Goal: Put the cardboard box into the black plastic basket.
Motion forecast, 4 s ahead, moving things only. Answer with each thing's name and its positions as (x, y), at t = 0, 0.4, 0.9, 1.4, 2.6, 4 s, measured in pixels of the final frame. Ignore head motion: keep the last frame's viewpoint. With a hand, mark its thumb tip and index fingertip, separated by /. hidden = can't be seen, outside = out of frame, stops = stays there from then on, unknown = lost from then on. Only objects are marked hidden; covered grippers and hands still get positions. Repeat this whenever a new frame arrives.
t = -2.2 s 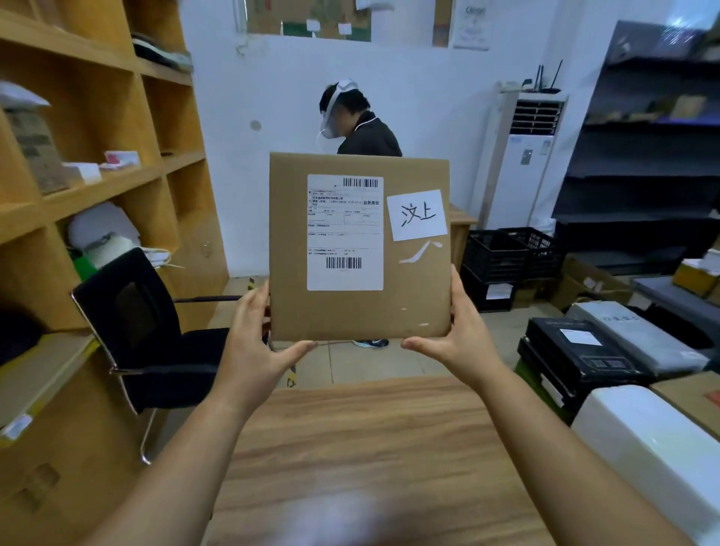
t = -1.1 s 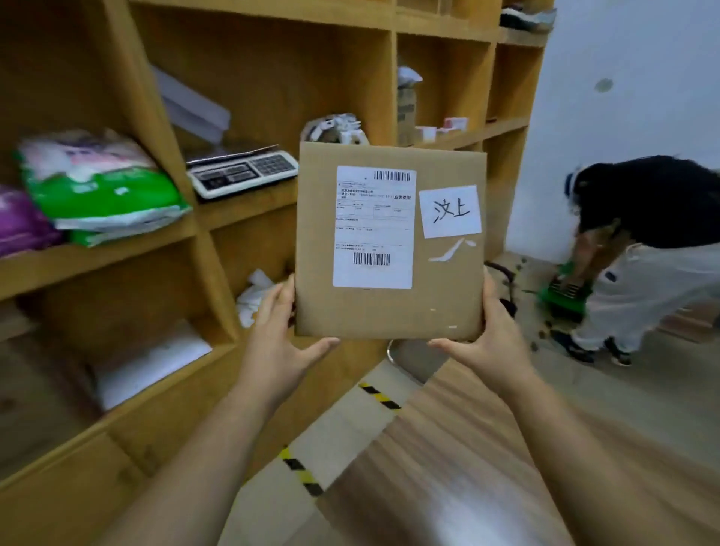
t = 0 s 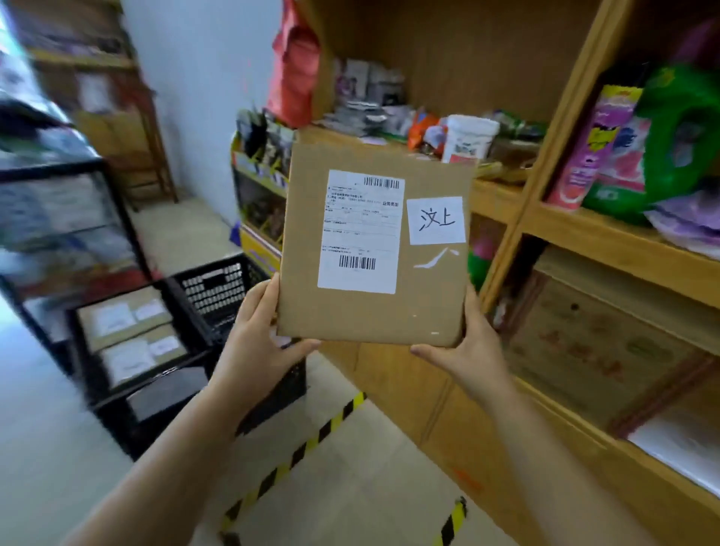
large cardboard box labeled 汶上: (375, 244) (148, 256) (81, 255) (198, 217) (66, 218) (110, 276)
left hand: (317, 343)/(283, 272) (116, 388)/(28, 329) (46, 380)/outside (170, 299)/(119, 250) (42, 285)/outside (96, 311)/(69, 301)
right hand: (408, 349)/(458, 269) (229, 337)/(246, 245) (168, 327)/(186, 240) (251, 279)/(272, 210) (121, 259)/(139, 210) (141, 291)/(158, 267)

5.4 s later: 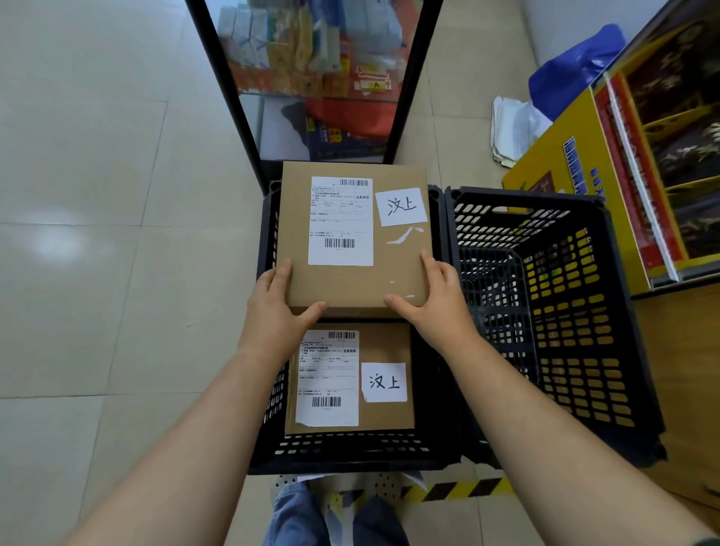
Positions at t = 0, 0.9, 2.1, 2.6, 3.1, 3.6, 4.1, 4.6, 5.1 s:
large cardboard box labeled 汶上: (356, 236) (373, 259) hidden hidden hidden hidden hidden hidden hidden
left hand: (322, 300)/(284, 256) (360, 341)/(335, 263) unknown
right hand: (389, 293)/(426, 248) (423, 342)/(443, 266) unknown

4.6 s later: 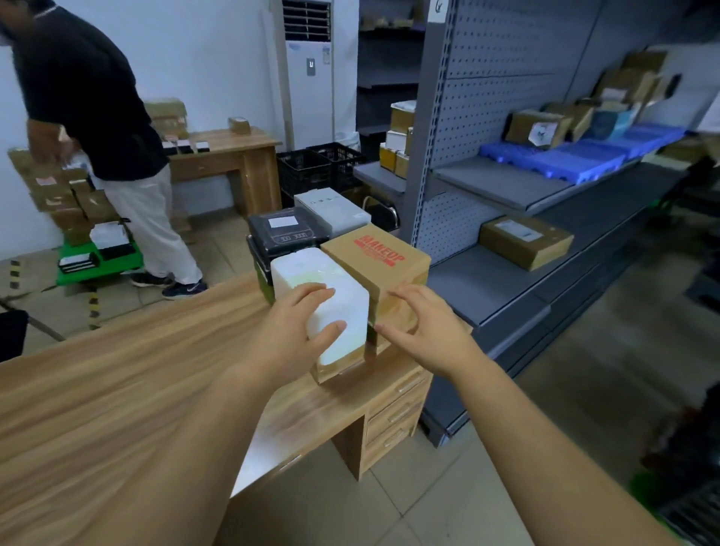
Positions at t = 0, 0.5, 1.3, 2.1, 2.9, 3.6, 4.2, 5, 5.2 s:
small cardboard box labeled 济宁: (378, 276) (378, 276) (375, 260) (383, 252) (381, 249) (399, 244) (387, 253) (392, 246) (391, 234)
left hand: (341, 319)/(332, 285) (344, 282)/(335, 259) (397, 279)/(382, 261) (407, 259)/(394, 228) (392, 263)/(381, 245) (412, 274)/(384, 248) (398, 271)/(375, 252) (400, 266)/(364, 246) (402, 262)/(362, 231)
right hand: (376, 320)/(386, 286) (368, 283)/(373, 261) (407, 273)/(396, 251) (420, 270)/(415, 257) (415, 264)/(405, 241) (434, 253)/(429, 221) (425, 274)/(418, 244) (426, 265)/(418, 235) (428, 261)/(424, 220)

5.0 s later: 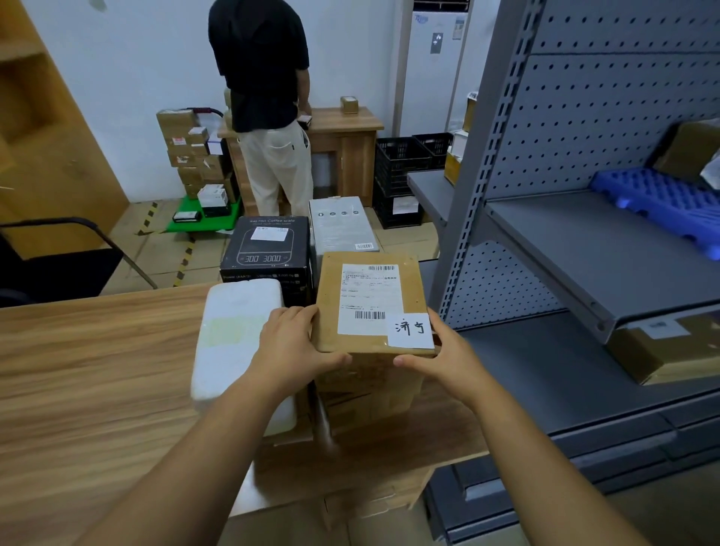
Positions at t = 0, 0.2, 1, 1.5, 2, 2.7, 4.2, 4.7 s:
small cardboard box labeled 济宁: (372, 308) (367, 295) (130, 166) (20, 144) outside hidden hidden hidden
left hand: (351, 352)/(320, 303) (343, 352)/(307, 285) (110, 345)/outside (30, 311)/outside outside unknown
right hand: (391, 364)/(407, 307) (391, 361)/(416, 290) (200, 343)/(274, 191) (125, 291)/(152, 143) outside unknown

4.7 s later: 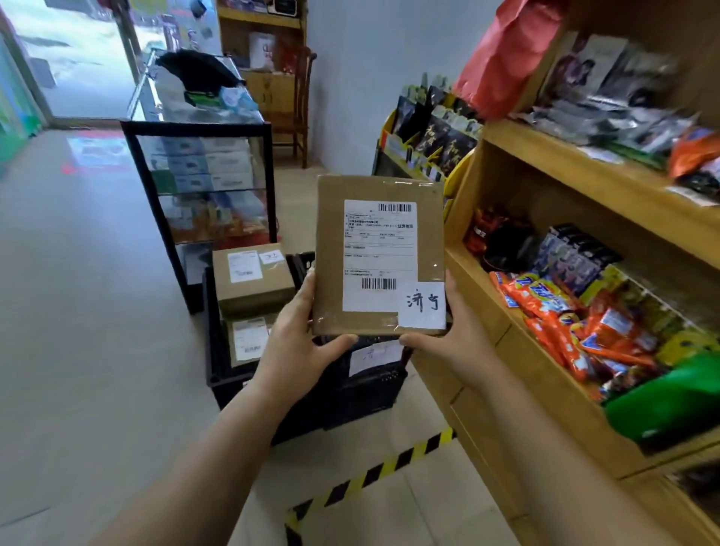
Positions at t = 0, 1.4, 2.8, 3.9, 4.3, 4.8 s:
small cardboard box labeled 济宁: (379, 256) (395, 201) (351, 234) (348, 289) (341, 300) (338, 306)
left hand: (352, 342)/(315, 265) (383, 264)/(350, 210) (350, 263)/(321, 245) (349, 313)/(327, 299) (342, 324)/(326, 312) (339, 331)/(324, 319)
right hand: (404, 338)/(433, 266) (421, 259)/(442, 203) (368, 259)/(375, 233) (364, 311)/(366, 291) (358, 322)/(358, 304) (356, 325)/(355, 308)

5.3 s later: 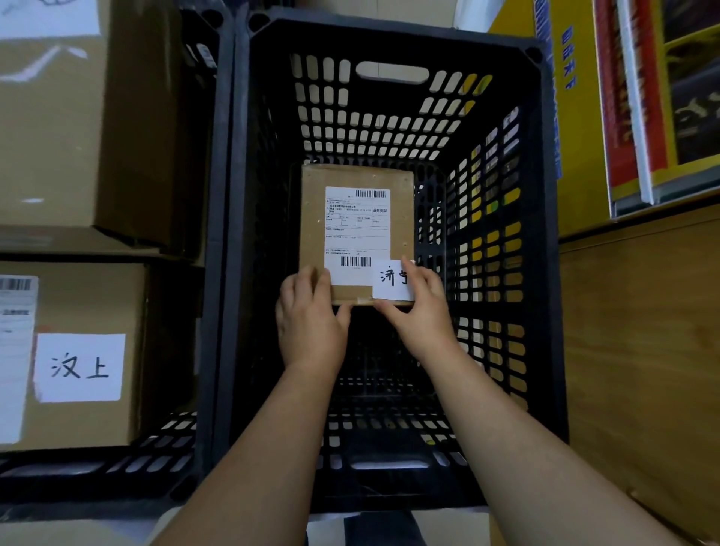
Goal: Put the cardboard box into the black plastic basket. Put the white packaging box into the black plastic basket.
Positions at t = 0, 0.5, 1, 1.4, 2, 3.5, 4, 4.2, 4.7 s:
small cardboard box labeled 济宁: (357, 234) (346, 204) (335, 191) (335, 192) (339, 187) hidden hidden hidden hidden
left hand: (346, 303)/(323, 276) (335, 276)/(312, 254) (319, 256)/(302, 238) (326, 254)/(306, 233) (343, 254)/(323, 220) unknown
right hand: (378, 299)/(404, 257) (368, 268)/(393, 227) (362, 255)/(385, 213) (362, 253)/(382, 215) (404, 253)/(423, 215) unknown

